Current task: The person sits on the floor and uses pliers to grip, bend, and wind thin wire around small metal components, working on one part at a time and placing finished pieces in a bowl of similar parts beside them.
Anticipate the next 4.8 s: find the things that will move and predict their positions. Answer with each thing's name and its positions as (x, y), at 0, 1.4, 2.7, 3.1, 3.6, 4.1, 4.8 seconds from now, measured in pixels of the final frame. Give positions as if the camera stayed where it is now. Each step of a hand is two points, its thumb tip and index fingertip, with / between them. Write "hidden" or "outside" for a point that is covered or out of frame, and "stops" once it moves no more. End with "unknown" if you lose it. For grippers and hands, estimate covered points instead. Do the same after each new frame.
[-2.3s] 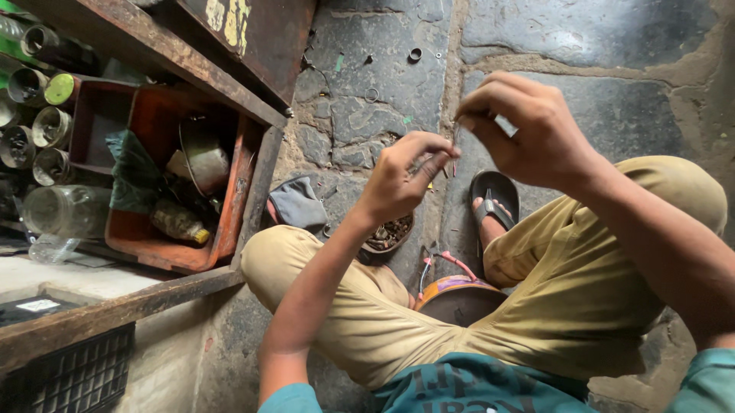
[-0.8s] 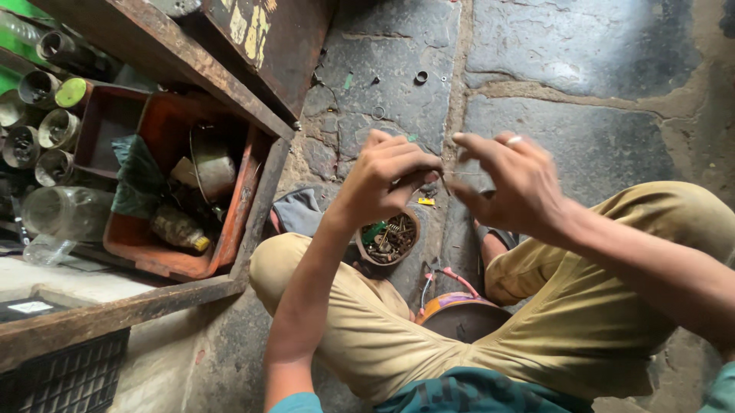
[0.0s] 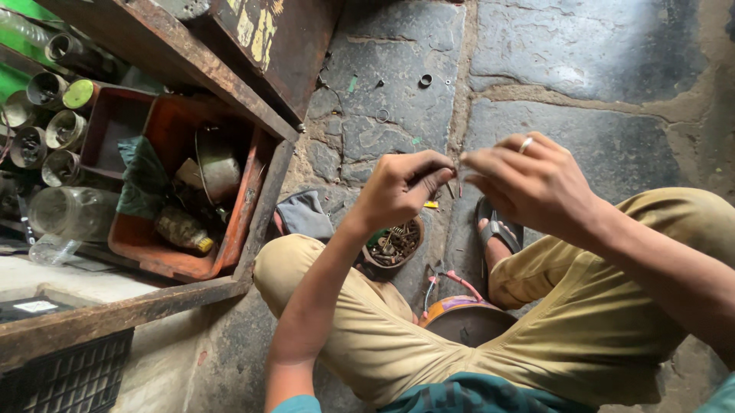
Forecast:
right hand: (481, 186)/(471, 164) (490, 197)/(472, 172) (481, 193)/(467, 176) (477, 179)/(489, 179) (485, 187)/(465, 169) (484, 167)/(469, 154) (474, 170)/(484, 194)

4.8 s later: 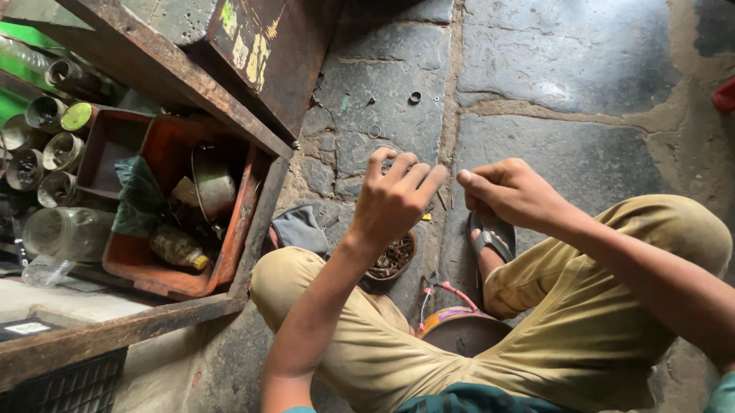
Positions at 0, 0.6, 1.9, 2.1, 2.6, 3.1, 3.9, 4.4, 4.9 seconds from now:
red wire with stripped copper end: (452, 173) (451, 179) (448, 174) (451, 179) (450, 175) (450, 184) (442, 169) (449, 178) (449, 188)
right hand: (459, 180)/(470, 202) (459, 186)/(470, 189) (463, 190)/(457, 178) (459, 186)/(477, 189) (465, 191)/(459, 178) (457, 192)/(474, 192) (457, 197)/(453, 173) (455, 184)/(465, 193) (452, 194)/(465, 196)

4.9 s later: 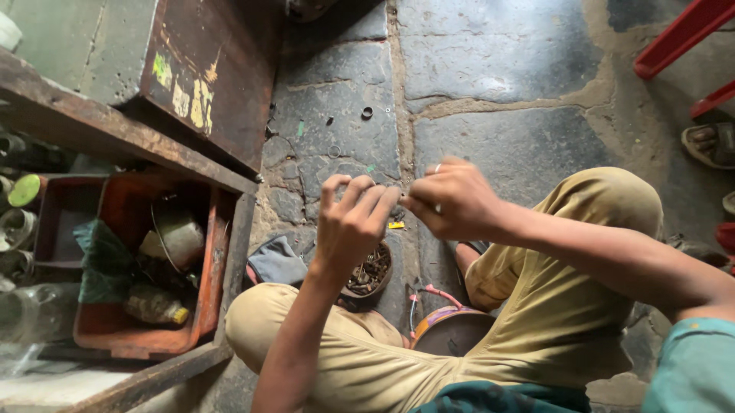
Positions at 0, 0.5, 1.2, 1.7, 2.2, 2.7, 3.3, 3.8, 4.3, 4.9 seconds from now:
red wire with stripped copper end: (401, 196) (389, 188) (402, 195) (395, 185) (400, 198) (403, 184) (394, 183) (397, 186) (324, 162) (307, 217)
left hand: (387, 200)/(392, 189) (385, 203)/(386, 191) (387, 208)/(394, 194) (375, 207)/(388, 183) (384, 205)/(391, 189) (371, 209)/(394, 182) (370, 203)/(384, 180) (378, 209)/(388, 180) (377, 197)/(381, 185) (384, 190)/(374, 196)
right hand: (405, 202)/(418, 201) (410, 205)/(396, 189) (403, 209)/(413, 201) (409, 203)/(404, 184) (401, 202)/(410, 215) (417, 201)/(411, 185) (406, 200)/(403, 180) (409, 199)/(420, 193) (403, 205)/(421, 199) (410, 204)/(425, 200)

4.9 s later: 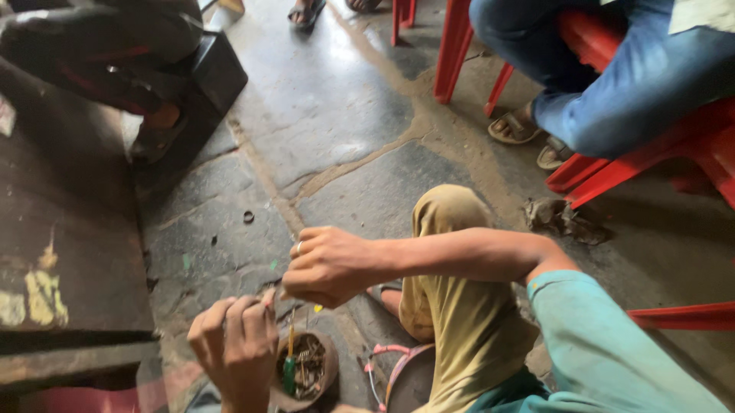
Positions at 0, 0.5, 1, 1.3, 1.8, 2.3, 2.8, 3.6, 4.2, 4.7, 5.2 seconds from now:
red wire with stripped copper end: (195, 367) (279, 280) (199, 301) (226, 307) (300, 281) (220, 318) (221, 345) (225, 330) (223, 336) (208, 350) (205, 351)
left hand: (268, 296)/(260, 307) (271, 314)/(272, 284) (277, 304)/(269, 291) (284, 297)/(279, 283) (298, 302)/(304, 277) (292, 304)/(289, 279) (293, 314)/(298, 289) (294, 301)/(293, 285) (289, 304)/(288, 285) (278, 305)/(272, 288) (274, 308)/(271, 288)
right hand: (293, 298)/(305, 288) (297, 285)/(290, 279) (303, 291)/(296, 285) (304, 286)/(298, 282) (306, 271)/(298, 267) (317, 287)/(301, 282) (338, 292)/(307, 290) (502, 410)/outside outside unknown

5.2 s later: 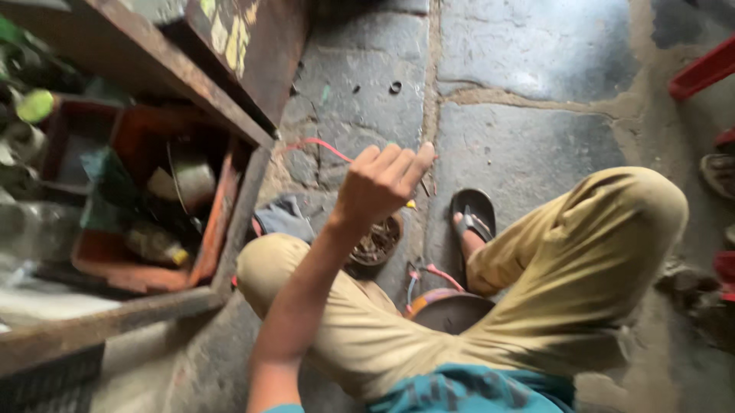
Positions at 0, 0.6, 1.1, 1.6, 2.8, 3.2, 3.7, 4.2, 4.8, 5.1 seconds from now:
red wire with stripped copper end: (342, 157) (331, 162) (341, 164) (360, 158) (410, 150) (429, 154) (347, 166) (440, 147) (435, 160) (448, 155)
left hand: (413, 164)/(427, 144) (397, 168)/(410, 147) (414, 170)/(421, 154) (427, 170)/(433, 154) (403, 164)/(416, 148) (413, 167)/(426, 151) (417, 153)/(416, 148) (437, 173)/(441, 146) (423, 173)/(427, 159) (434, 171)/(446, 158)
right hand: outside outside/(653, 412) (651, 367)/(580, 335) (602, 198)/(567, 142) (440, 177)/(416, 146) (451, 165)/(440, 150) (443, 164)/(447, 159) (453, 171)/(445, 154) (457, 176)/(470, 176) (460, 173)/(474, 168)

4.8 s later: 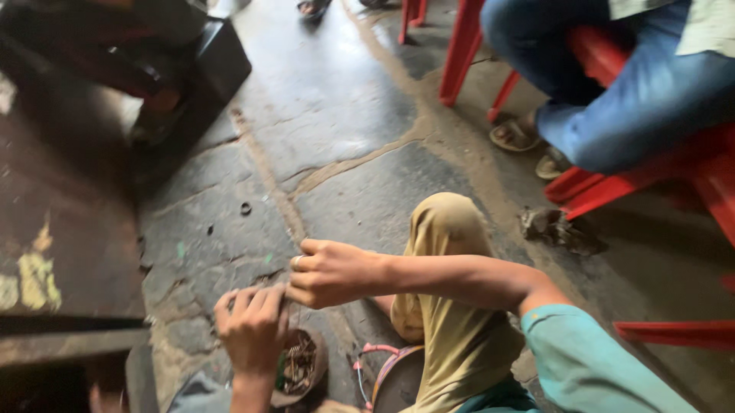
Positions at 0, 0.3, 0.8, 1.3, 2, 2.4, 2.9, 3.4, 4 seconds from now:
red wire with stripped copper end: (283, 288) (289, 279) (284, 294) (278, 295) (261, 282) (288, 350) (289, 295) (272, 280) (233, 315)
left hand: (283, 299)/(280, 285) (289, 294)/(293, 278) (284, 295)/(276, 288) (279, 298)/(268, 297) (291, 298)/(293, 284) (291, 299)/(282, 292) (292, 294)/(277, 298) (293, 296)/(289, 284) (298, 293)/(295, 283)
right hand: (304, 293)/(313, 288) (305, 289)/(312, 280) (306, 290)/(310, 282) (309, 279)/(309, 275) (318, 285)/(305, 280) (313, 291)/(312, 284) (307, 294)/(308, 284) (320, 287)/(314, 281) (317, 281)/(316, 272)

